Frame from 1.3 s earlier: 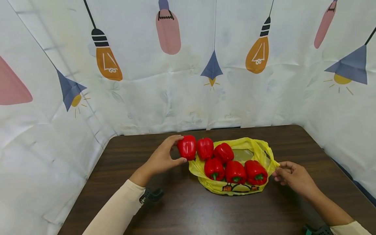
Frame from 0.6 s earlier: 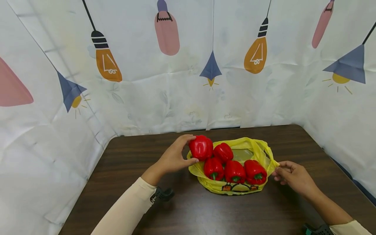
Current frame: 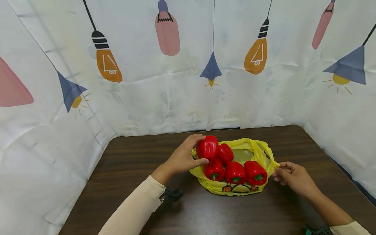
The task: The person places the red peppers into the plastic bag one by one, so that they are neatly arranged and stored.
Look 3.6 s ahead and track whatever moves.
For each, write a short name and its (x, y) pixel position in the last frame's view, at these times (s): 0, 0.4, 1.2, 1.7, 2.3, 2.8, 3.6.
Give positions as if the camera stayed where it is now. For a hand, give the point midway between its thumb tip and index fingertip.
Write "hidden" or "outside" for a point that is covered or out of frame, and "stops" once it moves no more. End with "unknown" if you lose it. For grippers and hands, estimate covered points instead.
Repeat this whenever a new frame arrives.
red bell pepper: (209, 148) (215, 147) (224, 146) (229, 148) (234, 147) (237, 146) (241, 146)
left hand: (201, 151) (207, 150) (217, 148) (223, 149) (228, 149) (231, 148) (235, 148)

